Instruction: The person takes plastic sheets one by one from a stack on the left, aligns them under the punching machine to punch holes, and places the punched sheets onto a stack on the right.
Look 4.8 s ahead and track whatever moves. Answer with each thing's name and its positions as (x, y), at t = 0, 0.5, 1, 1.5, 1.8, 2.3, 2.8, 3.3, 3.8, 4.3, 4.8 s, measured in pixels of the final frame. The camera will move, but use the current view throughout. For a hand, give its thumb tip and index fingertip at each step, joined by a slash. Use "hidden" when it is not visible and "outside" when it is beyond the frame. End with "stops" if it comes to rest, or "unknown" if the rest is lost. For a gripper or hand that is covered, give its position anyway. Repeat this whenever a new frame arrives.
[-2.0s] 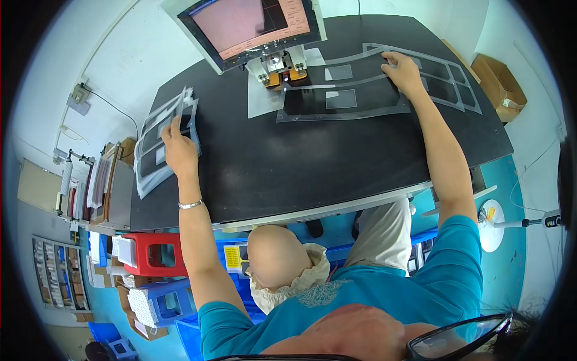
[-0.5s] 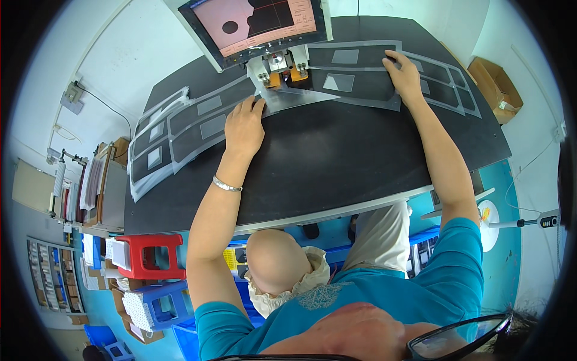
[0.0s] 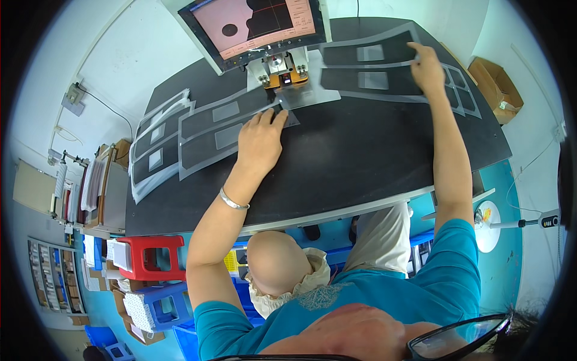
black-printed clear plastic sheet: (372, 67) (396, 72) stops
black-printed clear plastic sheet: (227, 125) (247, 123) (247, 122) (243, 114) (241, 116) (238, 107) (234, 100) (258, 104) (342, 98) stops
black-printed clear plastic sheet: (156, 146) (156, 146) (156, 146) (156, 146) (156, 146) (156, 146) (156, 146) (156, 146) (156, 146) (152, 145) (174, 129)
left hand: (273, 128)/(282, 112) (289, 134)/(306, 116) (284, 137)/(302, 121) (290, 118)/(295, 101) (288, 120)/(293, 101) (266, 120)/(277, 108) (261, 111)/(272, 96) (280, 121)/(294, 105) (206, 120)/(185, 101) (184, 130)/(175, 117) (218, 115)/(206, 100)
right hand: (415, 61)/(410, 43) (419, 61)/(419, 47) (393, 75)/(395, 63) (393, 73)/(395, 64) (392, 72)/(393, 63) (392, 71)/(392, 63) (391, 72)/(391, 63) (355, 83)/(351, 81) (387, 76)/(383, 67) stops

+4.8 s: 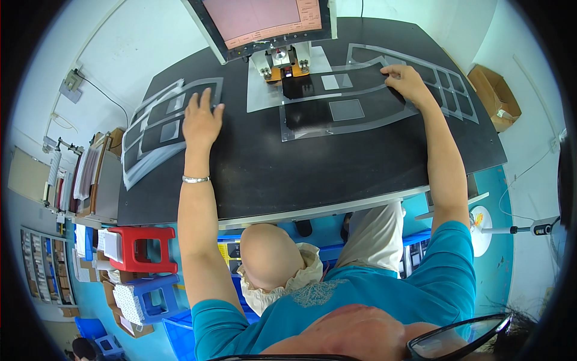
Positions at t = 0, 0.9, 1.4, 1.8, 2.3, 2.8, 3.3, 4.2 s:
black-printed clear plastic sheet: (342, 95) (342, 95) (343, 93) (342, 82) (341, 81) (345, 73) (345, 68) (396, 73)
black-printed clear plastic sheet: (171, 117) (188, 109) (202, 110) (201, 110) (201, 111) (202, 111) (202, 111) (242, 118)
left hand: (217, 105)/(205, 90) (221, 114)/(223, 101) (237, 113)/(241, 99) (238, 115)/(241, 100) (239, 115)/(241, 100) (240, 114)/(243, 101) (239, 114)/(242, 100) (287, 133)/(293, 113)
right hand: (389, 80)/(384, 70) (389, 80)/(383, 72) (386, 77)/(383, 66) (387, 73)/(386, 61) (387, 72)/(387, 62) (388, 69)/(390, 56) (386, 66)/(390, 55) (430, 72)/(433, 59)

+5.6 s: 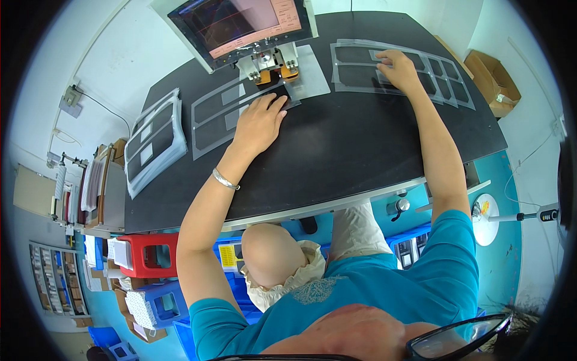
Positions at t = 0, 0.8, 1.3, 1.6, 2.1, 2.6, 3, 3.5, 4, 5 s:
black-printed clear plastic sheet: (235, 106) (236, 107) (229, 96) (227, 97) (268, 111) (332, 91) (335, 91) (335, 85) (334, 79) (333, 65)
black-printed clear plastic sheet: (146, 142) (146, 142) (146, 142) (146, 142) (146, 142) (146, 142) (150, 139) (187, 119) (193, 118) (199, 118)
left hand: (283, 112)/(284, 98) (269, 120)/(273, 107) (259, 101)/(267, 89) (260, 101)/(266, 89) (309, 121)/(319, 109) (183, 120)/(165, 119) (179, 121)/(174, 120) (225, 105)/(228, 100) (236, 109)/(241, 104) (240, 111)/(247, 101)
right hand: (380, 65)/(378, 56) (372, 69)/(369, 59) (369, 70)/(366, 63) (360, 75)/(356, 67) (340, 78)/(337, 80) (382, 72)/(378, 64) (383, 73)/(380, 66) (382, 70)/(378, 63) (382, 67)/(380, 58) (376, 63)/(378, 52)

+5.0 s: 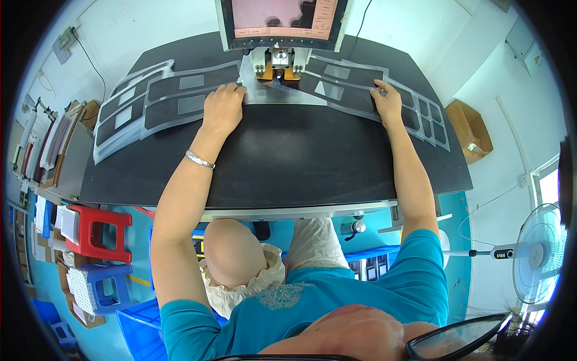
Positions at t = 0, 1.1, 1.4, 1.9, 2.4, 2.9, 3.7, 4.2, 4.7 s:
black-printed clear plastic sheet: (334, 80) (372, 90) stops
black-printed clear plastic sheet: (191, 93) (232, 106) (233, 107) (234, 107) (235, 106) (229, 91) (230, 91) (226, 82) (225, 80)
left hand: (233, 99)/(243, 91) (281, 125)/(289, 117) (284, 127)/(291, 116) (283, 125)/(292, 117) (287, 127)/(292, 115) (280, 108)/(283, 95) (274, 108)/(281, 93) (245, 100)/(256, 88) (247, 97)/(257, 84)
right hand: (372, 90)/(376, 80) (395, 97)/(401, 87) (379, 96)/(382, 85) (368, 101)/(375, 92) (371, 104)/(378, 95) (372, 104)/(379, 95) (372, 104)/(378, 95) (372, 103)/(376, 94) (372, 100)/(376, 91)

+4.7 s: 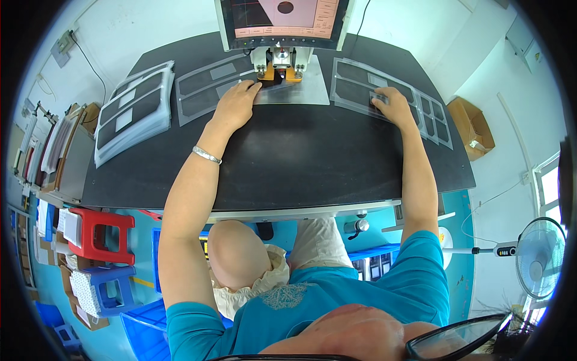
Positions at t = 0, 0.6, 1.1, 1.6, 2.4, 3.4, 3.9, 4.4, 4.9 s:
black-printed clear plastic sheet: (225, 81) (249, 97) (327, 100) (335, 103) (334, 90) (333, 89) (336, 77) (335, 78) (376, 88)
black-printed clear plastic sheet: (124, 107) (124, 107) (124, 107) (127, 106) (183, 100) (188, 102) (192, 103) (192, 100) (234, 110)
left hand: (248, 98)/(258, 84) (263, 110)/(285, 96) (238, 79)/(237, 66) (169, 99)/(153, 95) (230, 91)/(234, 85) (239, 100)/(243, 92) (243, 101)/(248, 95) (247, 100)/(249, 89) (289, 127)/(292, 115)
right hand: (374, 99)/(377, 90) (343, 93)/(336, 95) (382, 98)/(377, 92) (389, 100)/(384, 95) (378, 94)/(379, 86) (378, 95)/(375, 87) (376, 88)/(377, 78) (372, 85)/(375, 78) (411, 97)/(419, 87)

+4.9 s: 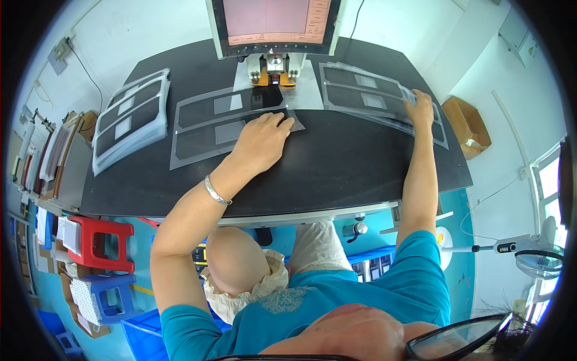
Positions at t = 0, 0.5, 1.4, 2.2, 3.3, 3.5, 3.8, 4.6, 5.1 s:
black-printed clear plastic sheet: (229, 117) (233, 117) (228, 105) (225, 93) (231, 102) (274, 113) (320, 110) (325, 110) (325, 109)
black-printed clear plastic sheet: (124, 116) (124, 116) (124, 116) (124, 116) (124, 116) (124, 116) (124, 116) (137, 110) (177, 102)
left hand: (285, 132)/(287, 120) (289, 135)/(293, 121) (274, 120)/(274, 106) (254, 105)/(258, 97) (257, 114)/(273, 101) (300, 143)/(315, 134) (222, 86)/(218, 73) (163, 97)/(161, 87) (219, 103)/(223, 93)
right hand: (405, 99)/(413, 89) (361, 101)/(365, 91) (368, 104)/(370, 96) (368, 104)/(370, 96) (338, 98)/(333, 97) (336, 100)/(330, 98) (369, 103)/(364, 97) stops

